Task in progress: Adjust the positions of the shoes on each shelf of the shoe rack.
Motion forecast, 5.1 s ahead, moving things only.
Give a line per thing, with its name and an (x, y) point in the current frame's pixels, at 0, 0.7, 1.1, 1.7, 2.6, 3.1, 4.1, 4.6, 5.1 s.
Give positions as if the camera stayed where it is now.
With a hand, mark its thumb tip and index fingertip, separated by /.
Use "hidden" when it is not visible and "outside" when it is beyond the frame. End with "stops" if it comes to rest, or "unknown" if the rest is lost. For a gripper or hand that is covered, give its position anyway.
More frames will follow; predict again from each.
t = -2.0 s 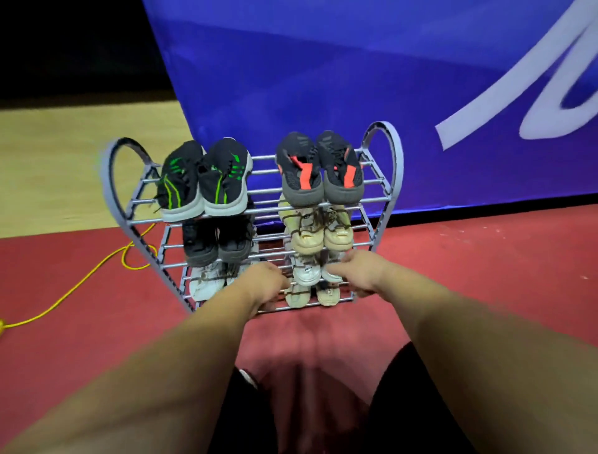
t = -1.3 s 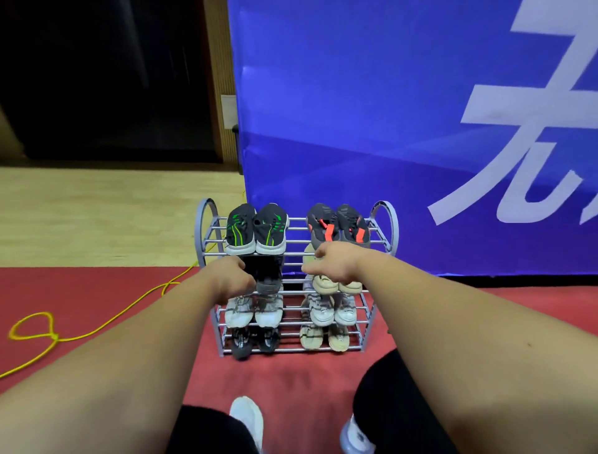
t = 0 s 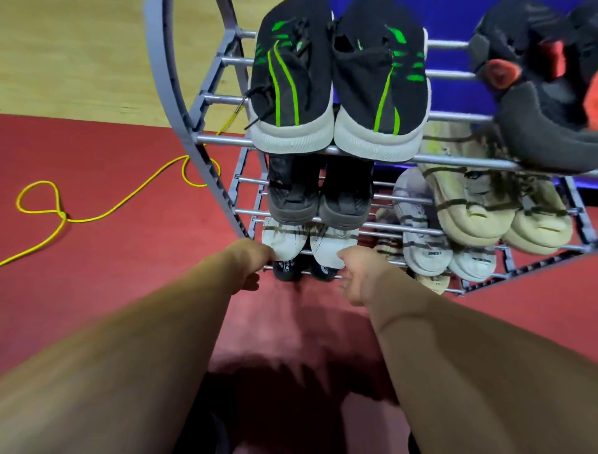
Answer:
white sneaker with green heel stripe: (332, 243) (357, 259) (347, 327) (346, 322) (334, 246) (330, 242) (336, 239) stops
white sneaker with green heel stripe: (284, 240) (284, 240) (284, 240) (284, 240) (284, 240) (282, 237) (263, 279) (310, 282) (314, 274)
left hand: (276, 257)/(272, 261) (277, 277)/(274, 274) (262, 279)/(253, 288) (310, 340)/(306, 348) (282, 260)/(280, 275) (280, 253)/(284, 254) (199, 308)/(218, 304) (259, 279)/(265, 277) (275, 257)/(283, 256)
right hand: (338, 256)/(338, 258) (369, 287)/(365, 283) (415, 345)/(402, 331) (405, 283)/(399, 276) (337, 253)/(337, 242) (330, 256)/(326, 256) (314, 236)/(302, 263) (351, 275)/(336, 286) (351, 300)/(332, 298)

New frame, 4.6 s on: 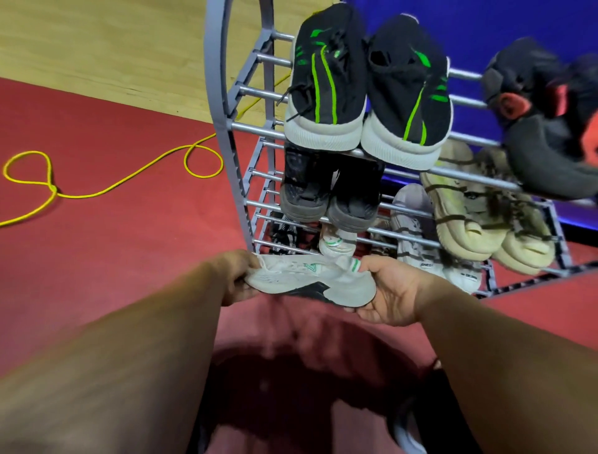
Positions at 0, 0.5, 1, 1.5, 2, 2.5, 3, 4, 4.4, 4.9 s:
white sneaker with green heel stripe: (310, 279) (315, 272) (300, 252) (294, 247) (292, 241) (292, 238) (294, 238) (301, 236) stops
left hand: (260, 272)/(265, 271) (277, 252)/(284, 253) (292, 245)/(298, 257) (295, 257)/(297, 264) (291, 243)/(291, 251) (293, 238)/(294, 246) (299, 237)/(291, 252) (483, 369)/(446, 355) unknown
right hand: (351, 276)/(334, 285) (349, 299)/(330, 297) (303, 265)/(295, 264) (322, 245)/(322, 270) (334, 238)/(326, 257) (334, 248)/(327, 256) (337, 246)/(329, 270) outside (527, 338)/(524, 349) (445, 322)/(438, 322)

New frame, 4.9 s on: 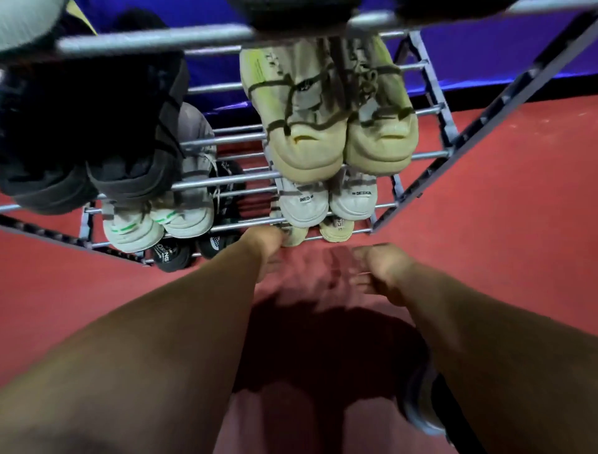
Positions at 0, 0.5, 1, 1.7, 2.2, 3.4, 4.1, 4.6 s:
beige chunky sneaker: (292, 234) (290, 232) (273, 232) (292, 343) (309, 307) (295, 243) (311, 239) (312, 239)
left hand: (296, 232)/(292, 237) (294, 229)/(298, 228) (271, 242)/(271, 243) (192, 307)/(215, 304) (232, 270)/(237, 276) (291, 243)/(288, 239) (312, 230)/(308, 227) (306, 232)/(305, 234)
right hand: (356, 254)/(348, 257) (345, 241)/(339, 246) (351, 256)/(348, 260) (362, 309)/(373, 337) (341, 294)/(346, 328) (330, 220)/(325, 243) (348, 226)/(337, 232) (344, 231)/(337, 238)

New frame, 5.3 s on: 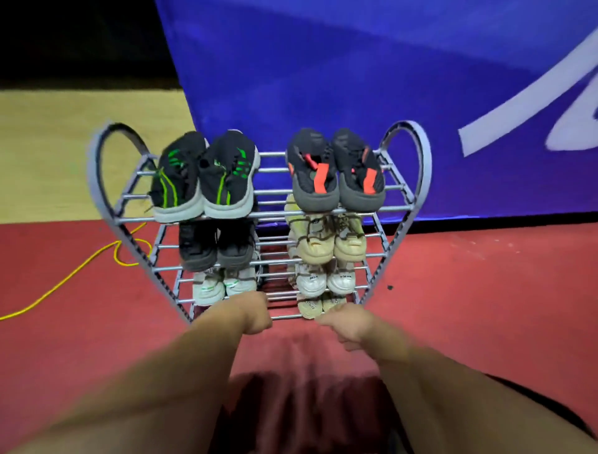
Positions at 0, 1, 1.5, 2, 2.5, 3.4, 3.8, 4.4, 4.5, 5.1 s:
black and grey mesh sneaker: (249, 304) (249, 304) (249, 304) (249, 304) (257, 315) (257, 322) (255, 336) (265, 312) (259, 318) (252, 384)
left hand: (270, 322)/(263, 314) (215, 358)/(209, 346) (211, 335)/(205, 329) (216, 318)/(203, 312) (227, 317)/(214, 312) (221, 335)/(216, 336) (213, 330)/(207, 331) (212, 348)/(202, 311) (207, 360)/(203, 320) (227, 429)/(213, 447)
right hand: (318, 323)/(329, 326) (289, 353)/(292, 351) (264, 336)/(264, 339) (250, 312)/(252, 325) (255, 320)/(251, 318) (255, 338)/(253, 337) (267, 340)/(271, 345) (324, 331)/(305, 306) (323, 322)/(308, 302) (272, 339)/(272, 341)

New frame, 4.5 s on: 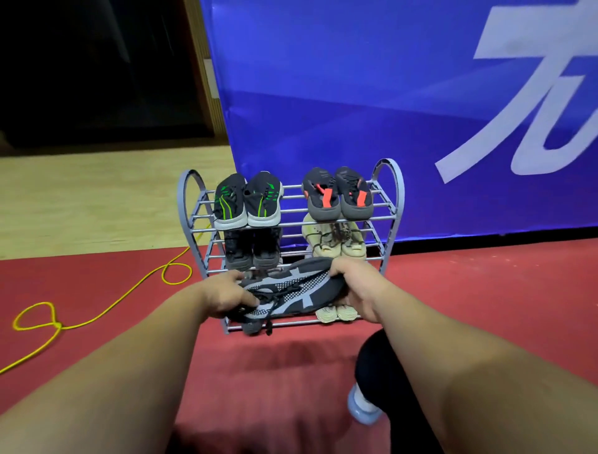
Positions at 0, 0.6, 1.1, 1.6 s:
black and grey mesh sneaker: (288, 291) (279, 342) (276, 324) (275, 313)
left hand: (259, 304)/(254, 283) (271, 351)/(261, 370) (276, 335)/(278, 343) (257, 320)/(257, 318)
right hand: (330, 275)/(321, 269) (297, 312)/(297, 317) (279, 340)/(278, 344) (278, 316)/(279, 312)

